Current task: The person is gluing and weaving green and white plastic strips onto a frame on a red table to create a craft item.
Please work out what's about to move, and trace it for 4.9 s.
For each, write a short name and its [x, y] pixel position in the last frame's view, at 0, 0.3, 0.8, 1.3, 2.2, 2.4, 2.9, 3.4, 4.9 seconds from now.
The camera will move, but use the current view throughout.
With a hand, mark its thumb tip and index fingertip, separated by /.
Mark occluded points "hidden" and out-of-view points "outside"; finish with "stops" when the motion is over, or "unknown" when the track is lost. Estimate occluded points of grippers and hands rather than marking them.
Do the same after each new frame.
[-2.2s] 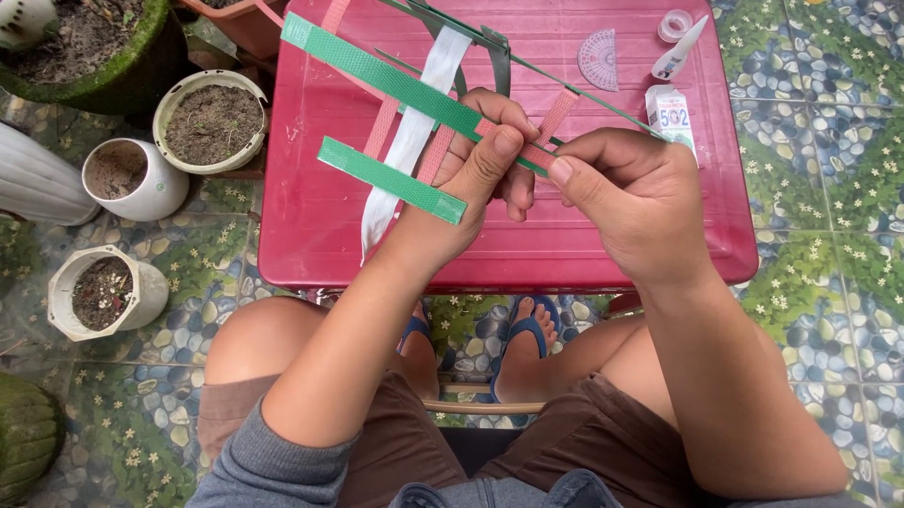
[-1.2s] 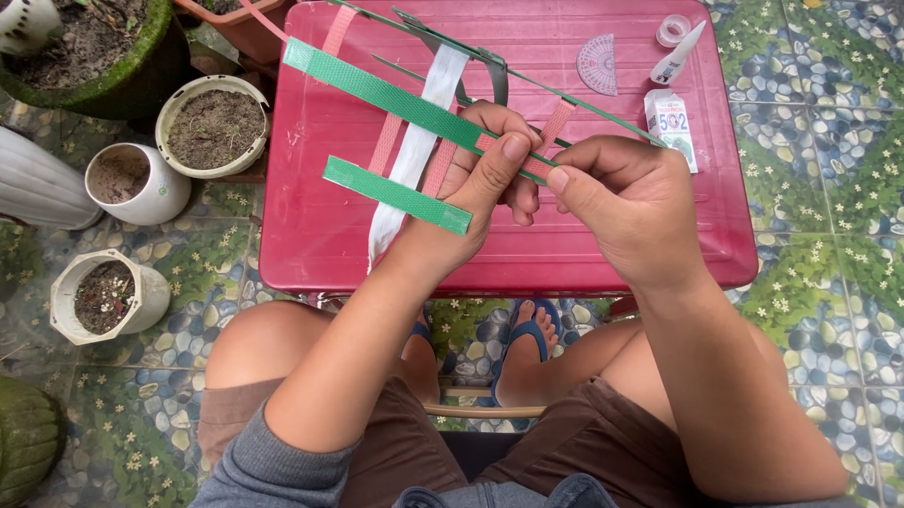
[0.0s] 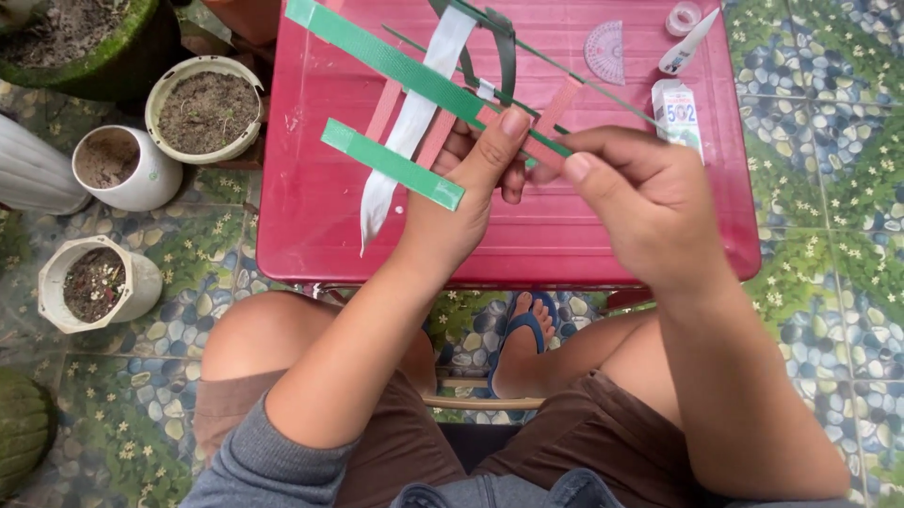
green, pink and white plastic strip frame: [431, 87] [434, 85] [440, 90] [441, 89] [442, 88] [443, 87] [441, 89] [443, 88] [469, 168]
left hand: [517, 117]/[517, 139] [526, 118]/[520, 134] [533, 119]/[529, 132] [532, 117]/[524, 139] [530, 119]/[523, 136] [530, 116]/[523, 133] [526, 116]/[522, 138] [529, 124]/[533, 141] [435, 245]/[434, 241]
right hand: [570, 161]/[553, 148] [568, 157]/[555, 176] [571, 155]/[565, 183] [571, 152]/[551, 167] [563, 148]/[558, 176] [564, 148]/[557, 173] [561, 149]/[550, 170] [563, 144]/[551, 167] [675, 177]/[649, 191]

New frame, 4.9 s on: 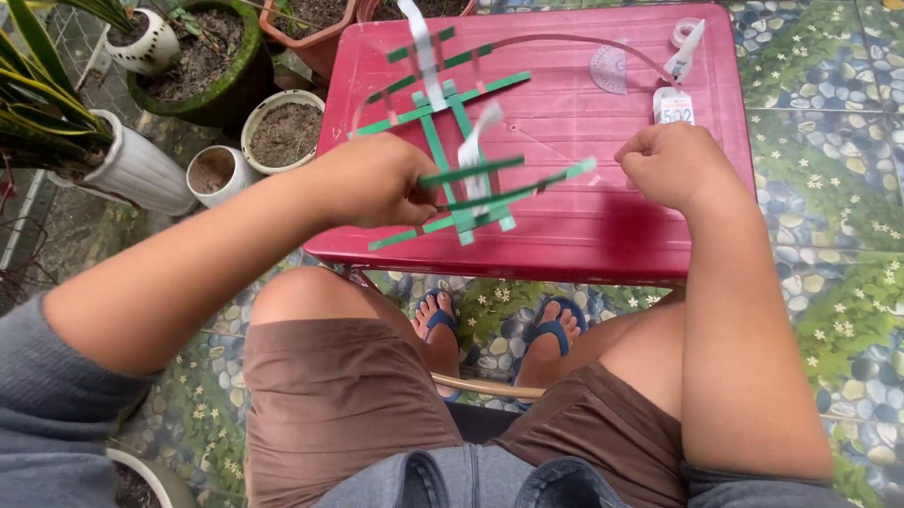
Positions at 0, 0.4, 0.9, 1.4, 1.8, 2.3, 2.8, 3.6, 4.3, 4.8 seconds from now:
green, pink and white plastic strip frame: [455, 152] [458, 159] [449, 163] [435, 166] [425, 169] [425, 164] stops
white 502 glue box: [675, 113] [675, 113] [692, 158] [745, 159] [740, 147] [694, 146] stops
left hand: [426, 215]/[426, 212] [418, 240]/[398, 231] [396, 239]/[382, 229] [374, 243]/[364, 238] [372, 244]/[357, 240] [369, 235]/[353, 230] stops
right hand: [642, 162]/[624, 177] [644, 175]/[636, 199] [684, 181]/[718, 163] [736, 183]/[764, 183] [725, 164]/[750, 176] [719, 110]/[738, 92] [676, 114]/[668, 105] [525, 227]/[529, 224] stops

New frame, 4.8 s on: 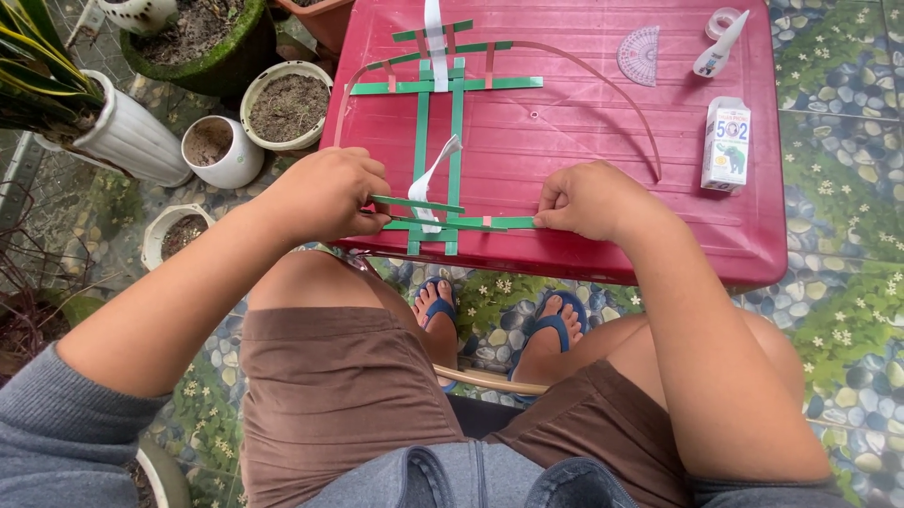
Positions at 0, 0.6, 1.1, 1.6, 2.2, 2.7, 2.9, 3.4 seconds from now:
green, pink and white plastic strip frame: [438, 144] [442, 138] [439, 111] [446, 89] [452, 145] [454, 153] stops
left hand: [379, 220]/[368, 212] [378, 209]/[366, 203] [350, 124]/[349, 113] [369, 159]/[352, 142] [397, 227]/[387, 221] [341, 186]/[358, 170] [380, 259]/[408, 239] [517, 404]/[531, 394]
right hand: [542, 224]/[547, 218] [562, 179]/[562, 182] [583, 153]/[582, 170] [589, 164]/[580, 172] [573, 186]/[571, 185] [573, 191]/[569, 191] [570, 186]/[568, 190] [567, 186]/[566, 192]

